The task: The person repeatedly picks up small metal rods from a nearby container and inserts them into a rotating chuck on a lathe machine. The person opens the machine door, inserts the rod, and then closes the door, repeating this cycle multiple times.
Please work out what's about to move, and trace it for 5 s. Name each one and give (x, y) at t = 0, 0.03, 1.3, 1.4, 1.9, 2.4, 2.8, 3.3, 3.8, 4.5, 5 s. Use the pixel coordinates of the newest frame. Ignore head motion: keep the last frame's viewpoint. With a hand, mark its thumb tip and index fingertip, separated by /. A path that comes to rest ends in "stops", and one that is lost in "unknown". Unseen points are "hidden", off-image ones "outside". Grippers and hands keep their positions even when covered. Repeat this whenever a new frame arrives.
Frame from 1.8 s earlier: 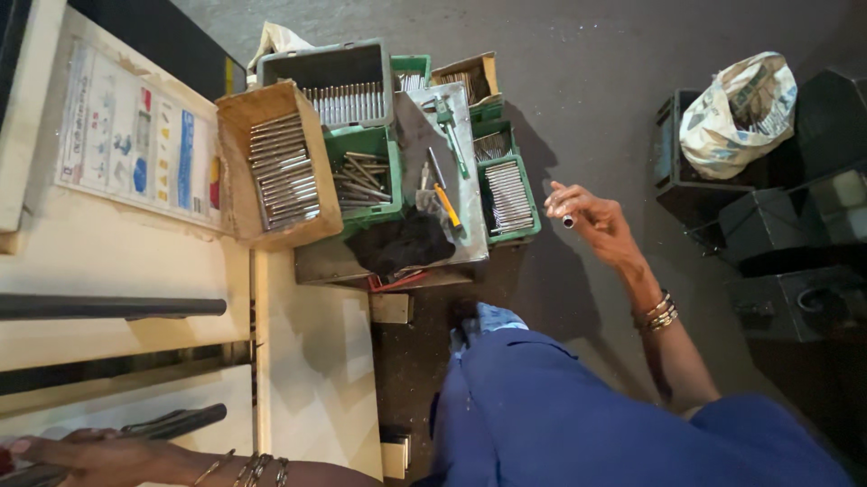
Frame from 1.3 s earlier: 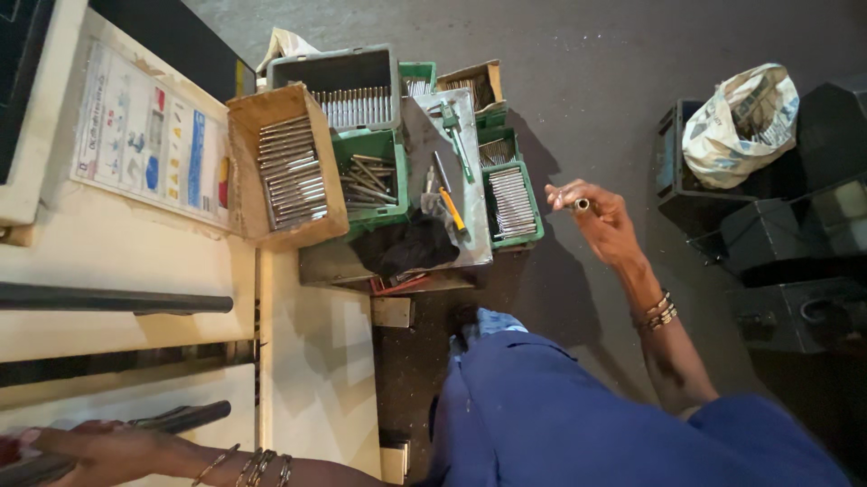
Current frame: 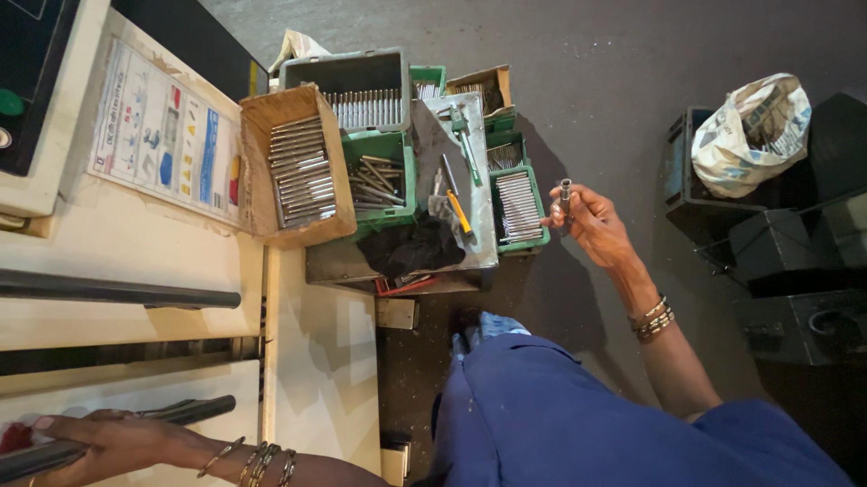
cream sliding machine door with window: (129, 422) (128, 422) (126, 448) (120, 456) (110, 463) (112, 461) outside outside outside outside outside
shiny hollow metal rod: (565, 200) (565, 200) (637, 450) (618, 421) (556, 231) (589, 388) (480, 222) (480, 186) (447, 168) hidden hidden
left hand: (46, 419)/(25, 453) (47, 420)/(21, 456) (33, 447)/(7, 471) (32, 449)/(5, 471) (52, 425)/(20, 447) (46, 423)/(14, 460) (58, 411)/(22, 440) (62, 417)/(37, 444) (64, 436)/outside (64, 463)/outside outside
right hand: (577, 196)/(554, 196) (576, 195)/(553, 196) outside/(643, 470) (613, 471)/(616, 450) (570, 234)/(544, 250) (621, 409)/(566, 395) (485, 238)/(479, 219) (475, 188)/(480, 184) (432, 135)/(435, 131) (298, 174)/(298, 170) (297, 172)/(295, 166)

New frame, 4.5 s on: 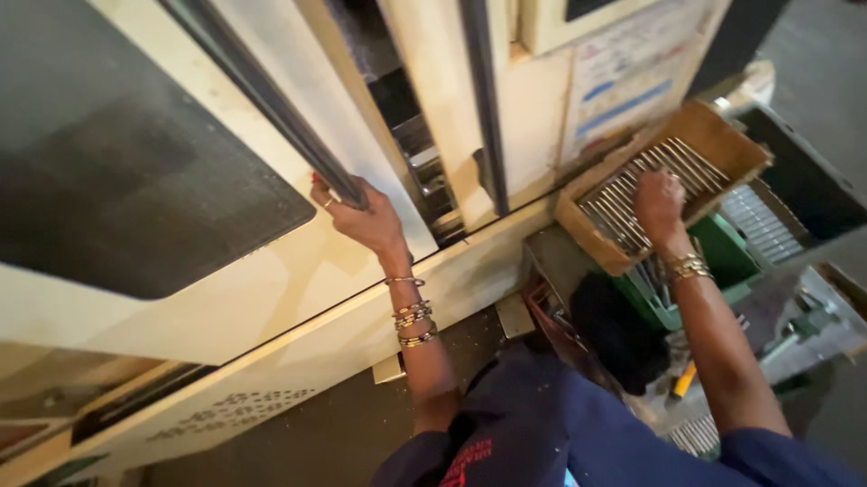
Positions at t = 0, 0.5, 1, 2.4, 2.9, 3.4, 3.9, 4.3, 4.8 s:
cream sliding machine door with window: (169, 183) (158, 172) (134, 199) outside outside outside outside outside outside
shiny hollow metal rod: hidden hidden hidden (296, 108) (271, 73) (275, 72) (273, 71) (289, 65) (280, 55)
shiny hollow metal rod: hidden hidden hidden (273, 83) (273, 83) (277, 79) (276, 77) (287, 73) (282, 71)
left hand: (349, 176)/(313, 174) (331, 181)/(293, 180) (276, 210)/(235, 211) (98, 245)/(104, 252) (106, 241)/(113, 246) stops
right hand: (644, 180)/(648, 178) (646, 179)/(652, 173) (648, 186)/(656, 180) (309, 102)/(312, 105) (271, 71)/(276, 80) (274, 70)/(272, 77) (270, 67)/(273, 77) (294, 52)/(293, 60) (300, 44)/(285, 62)

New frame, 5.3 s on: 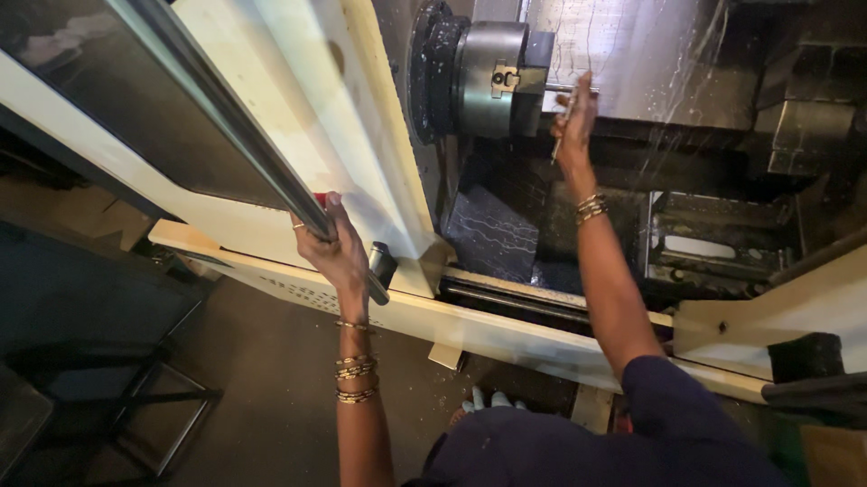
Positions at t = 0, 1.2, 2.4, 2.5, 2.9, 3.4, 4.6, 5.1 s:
cream sliding machine door with window: (224, 129) (223, 141) (201, 150) (216, 156) (240, 159) (286, 200) (434, 197) (515, 235)
shiny hollow metal rod: (562, 89) (552, 93) (530, 105) (530, 105) (530, 105) (530, 105) hidden hidden
shiny hollow metal rod: (569, 111) (577, 116) (577, 141) (532, 236) hidden hidden (644, 444) (654, 454)
left hand: (332, 195)/(330, 202) (324, 196)/(325, 202) (325, 198)/(324, 206) (334, 200)/(335, 207) (328, 198)/(334, 200) (315, 184)/(329, 204) (592, 273)/(585, 270) (712, 309)/(696, 300)
right hand: (588, 75)/(571, 92) (552, 123)/(568, 86) (544, 155)/(555, 131) (522, 237)/(525, 216) (637, 343)/(657, 325) outside (639, 457)/(644, 443) (654, 470)/(664, 466)

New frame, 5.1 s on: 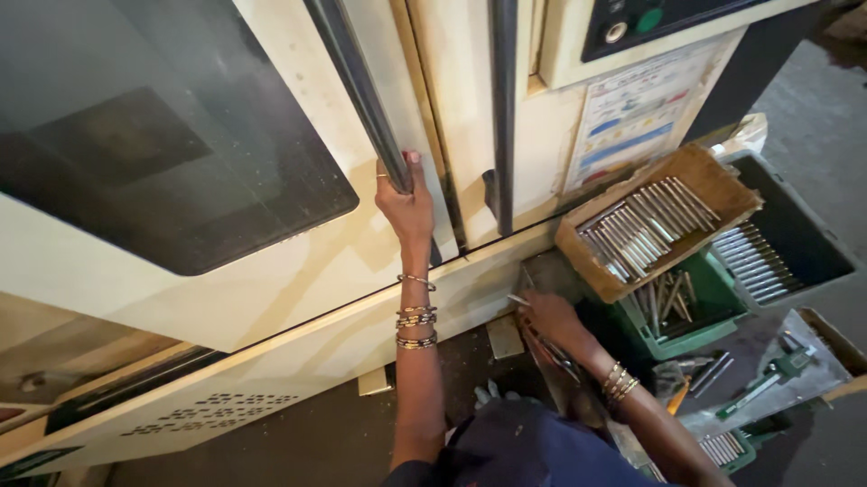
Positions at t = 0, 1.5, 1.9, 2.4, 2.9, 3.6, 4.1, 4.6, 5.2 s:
cream sliding machine door with window: (203, 156) (115, 362) stops
shiny hollow metal rod: (522, 302) (502, 362) (522, 371) outside (541, 428) outside (548, 413) (551, 397) (548, 379)
left hand: (412, 154)/(410, 158) (493, 377)/(470, 341) (514, 393)/(483, 357) outside/(479, 465) (534, 448)/(492, 410) outside (541, 444)/(508, 388) (550, 416)/(513, 370) (543, 404)/(507, 360)
right hand: (522, 308)/(528, 302) (505, 357)/(502, 363) (521, 374)/(513, 371) outside (551, 420)/(536, 395) outside (554, 407)/(540, 381) (556, 394)/(532, 379) (549, 385)/(526, 376)

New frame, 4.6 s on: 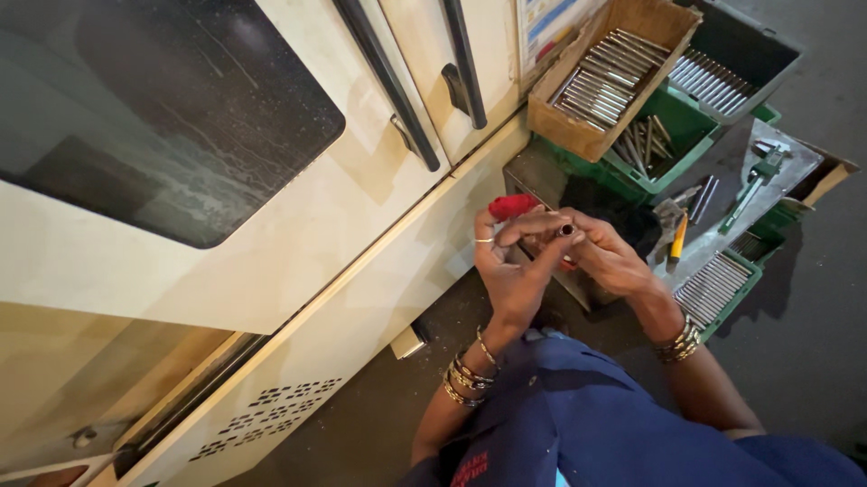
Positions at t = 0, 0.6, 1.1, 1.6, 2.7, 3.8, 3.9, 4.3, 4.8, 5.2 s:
shiny hollow metal rod: (566, 231) (544, 220) hidden (862, 317) outside outside outside outside (761, 218) (765, 206)
left hand: (570, 236)/(526, 209) (561, 231)/(517, 207) (604, 341)/(565, 299) (706, 299)/(665, 254) (862, 325)/(826, 272) (855, 323)/(816, 275) (851, 321)/(813, 274) (765, 254)/(724, 215) (627, 204)/(600, 185) (577, 180)/(550, 168)
right hand: (570, 235)/(545, 235) (562, 237)/(539, 239) (607, 431)/(622, 434) (669, 309)/(666, 296) (814, 343)/(801, 331) (818, 350)/(790, 350) (813, 346)/(786, 348) outside (703, 238)/(711, 245) (722, 207)/(747, 205)

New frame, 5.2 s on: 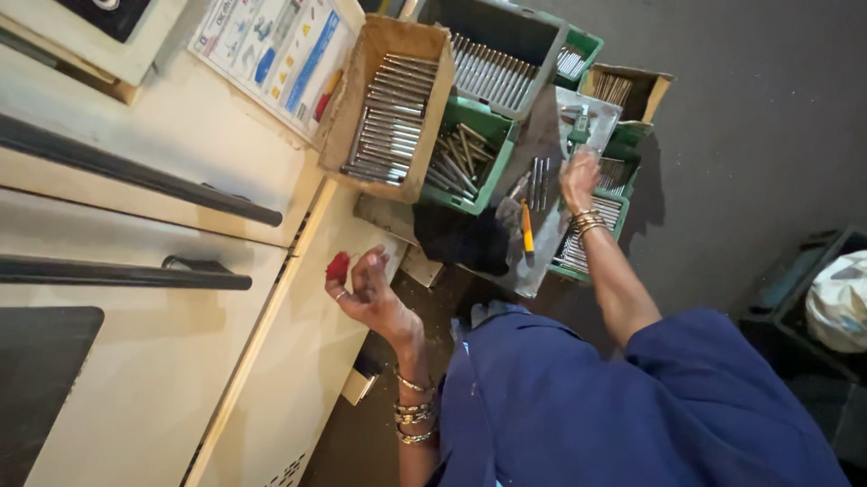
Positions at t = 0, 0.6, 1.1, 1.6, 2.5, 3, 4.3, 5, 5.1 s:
cream sliding machine door with window: (119, 345) (119, 345) (119, 345) (119, 345) (119, 345) (28, 394) outside outside outside
green and steel caliper: (580, 133) (573, 134) (722, 141) hidden hidden hidden hidden hidden hidden
left hand: (374, 258)/(345, 255) (408, 244)/(384, 238) (463, 226)/(444, 213) (603, 245)/(584, 220) (571, 256)/(537, 233) (117, 209)/(41, 252) outside outside outside
right hand: (557, 156)/(576, 145) (561, 150)/(583, 143) (694, 172)/(716, 141) outside unknown

